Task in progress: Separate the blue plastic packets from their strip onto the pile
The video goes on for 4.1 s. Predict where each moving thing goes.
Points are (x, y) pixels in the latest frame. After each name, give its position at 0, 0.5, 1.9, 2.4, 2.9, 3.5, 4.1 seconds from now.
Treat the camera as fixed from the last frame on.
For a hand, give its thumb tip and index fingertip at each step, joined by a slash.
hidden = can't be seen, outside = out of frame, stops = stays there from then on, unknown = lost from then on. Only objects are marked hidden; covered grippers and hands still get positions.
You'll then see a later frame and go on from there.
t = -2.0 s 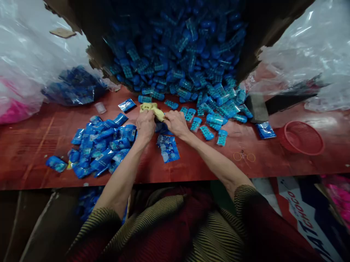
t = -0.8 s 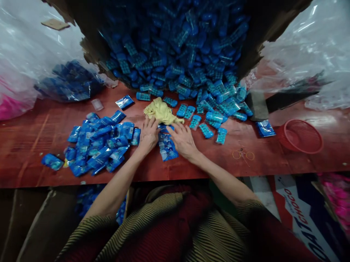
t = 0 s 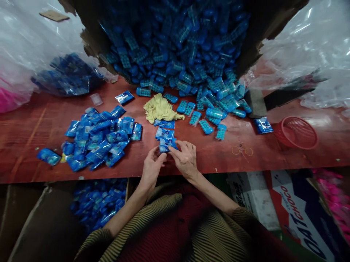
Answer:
blue plastic container: (206, 127) (206, 127) (191, 138) (185, 148) (181, 152) (175, 151) (175, 155)
blue printed plastic sleeve: (166, 148) (168, 148) (169, 147) (168, 147) (169, 149) (171, 148) (172, 152)
left hand: (166, 153)/(163, 148) (168, 148)/(167, 149) (164, 149)/(167, 153) (163, 149)/(167, 152) (163, 147)/(167, 152) (168, 147)/(169, 148) (172, 156)/(174, 150)
right hand: (171, 152)/(167, 148) (170, 146)/(170, 150) (189, 142)/(188, 136) (185, 154)/(181, 149) (185, 159)/(180, 154) (178, 159)/(173, 155) (175, 164)/(174, 138)

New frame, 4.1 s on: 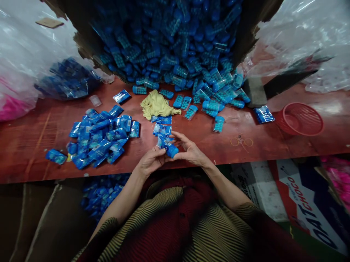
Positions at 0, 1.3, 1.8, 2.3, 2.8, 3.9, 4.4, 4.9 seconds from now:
left hand: (168, 150)/(170, 145) (172, 151)/(175, 148) (172, 148)/(175, 148) (170, 145)/(172, 148) (159, 140)/(163, 148) (170, 144)/(171, 142) (170, 146)/(171, 144) (171, 146)/(173, 146)
right hand: (171, 158)/(169, 133) (174, 162)/(168, 134) (175, 159)/(169, 135) (172, 153)/(172, 139) (170, 154)/(172, 142) (172, 161)/(168, 136) (174, 155)/(170, 136) (174, 152)/(173, 135)

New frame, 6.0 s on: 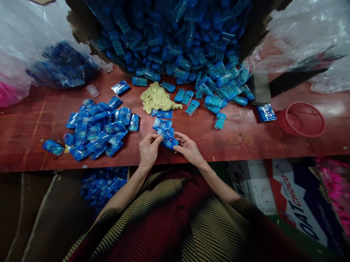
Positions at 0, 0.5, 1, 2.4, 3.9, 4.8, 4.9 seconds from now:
blue plastic container: (170, 143) (169, 142) (169, 145) (171, 149) (96, 92) stops
blue printed plastic sleeve: (168, 141) (166, 142) (168, 144) (170, 149) (91, 88) stops
left hand: (162, 136)/(161, 138) (160, 135)/(156, 139) (168, 138)/(167, 141) (171, 147)/(175, 144) (150, 135)/(149, 135) (169, 138)/(167, 139) (169, 138)/(167, 138)
right hand: (172, 147)/(172, 133) (171, 147)/(169, 135) (169, 152)/(167, 142) (170, 160)/(168, 136) (169, 135)/(170, 134) (169, 135)/(171, 139) (169, 136)/(170, 139)

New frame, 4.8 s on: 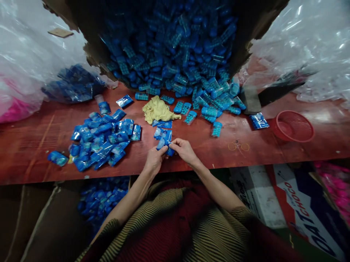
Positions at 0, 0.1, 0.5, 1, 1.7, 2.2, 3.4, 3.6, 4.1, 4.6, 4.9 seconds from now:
blue plastic container: (190, 117) (190, 117) (190, 117) (190, 117) (190, 117) (190, 117) (190, 117) (188, 121) (186, 134) (181, 142) (181, 143)
blue printed plastic sleeve: (165, 147) (165, 148) (157, 148) (162, 144) (169, 144) (166, 144) stops
left hand: (170, 146)/(168, 147) (170, 146)/(168, 147) (161, 147)/(158, 149) (165, 143)/(163, 144) (172, 141)/(170, 142) (167, 142)/(167, 145) (165, 144)/(166, 148) (165, 144)/(164, 149) (163, 143)/(165, 148) stops
right hand: (170, 144)/(171, 147) (170, 144)/(171, 148) (170, 138)/(169, 142) (168, 140)/(165, 139) (172, 140)/(173, 143) (180, 130)/(178, 129) (175, 143)/(169, 136) (185, 120)/(190, 110) (189, 128)/(189, 126) (185, 140)/(185, 133) (184, 141)/(186, 135)

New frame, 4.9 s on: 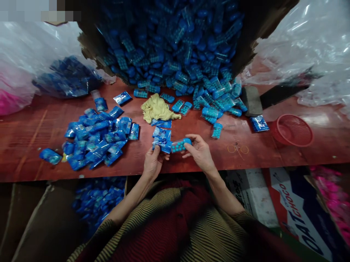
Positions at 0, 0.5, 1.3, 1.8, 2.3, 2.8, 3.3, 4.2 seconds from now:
blue plastic container: (180, 146) (178, 147) (172, 151) (170, 153) (168, 154) (170, 155) (172, 155) (169, 150)
blue printed plastic sleeve: (164, 148) (164, 147) (167, 148) (167, 150) (165, 151) (167, 152) (168, 153) (165, 149)
left hand: (160, 144)/(163, 148) (161, 145)/(162, 147) (166, 146)/(166, 148) (164, 147)/(168, 142) (165, 151)/(170, 146) (167, 155)/(172, 149) (170, 157)/(175, 154) (172, 153)/(172, 152)
right hand: (184, 143)/(186, 137) (181, 147)/(186, 141) (175, 157)/(174, 152) (175, 156)/(175, 150) (173, 161)/(177, 140) (174, 162)/(176, 139) (175, 162)/(174, 141) (173, 154)/(169, 145)

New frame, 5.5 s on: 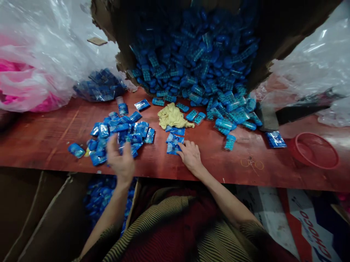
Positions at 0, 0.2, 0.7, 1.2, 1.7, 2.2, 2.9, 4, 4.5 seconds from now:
blue plastic container: (230, 143) (230, 143) (230, 143) (230, 143) (230, 143) (230, 143) (230, 143) hidden (201, 155)
blue printed plastic sleeve: (173, 149) (177, 147) (173, 146) (177, 148) (177, 148) (180, 150) (181, 157) stops
left hand: (129, 142)/(116, 133) (167, 151)/(168, 146) (175, 148)/(175, 149) (179, 149)/(178, 149) (179, 147)/(177, 147) (182, 149)/(182, 148) (182, 155)/(182, 154) (179, 153)/(177, 159) (177, 153)/(177, 159)
right hand: (179, 151)/(179, 145) (181, 149)/(181, 149) (179, 151)/(177, 150) (181, 148)/(181, 150) (180, 146)/(181, 152) (183, 149)/(185, 154) (184, 152)/(185, 147) unknown

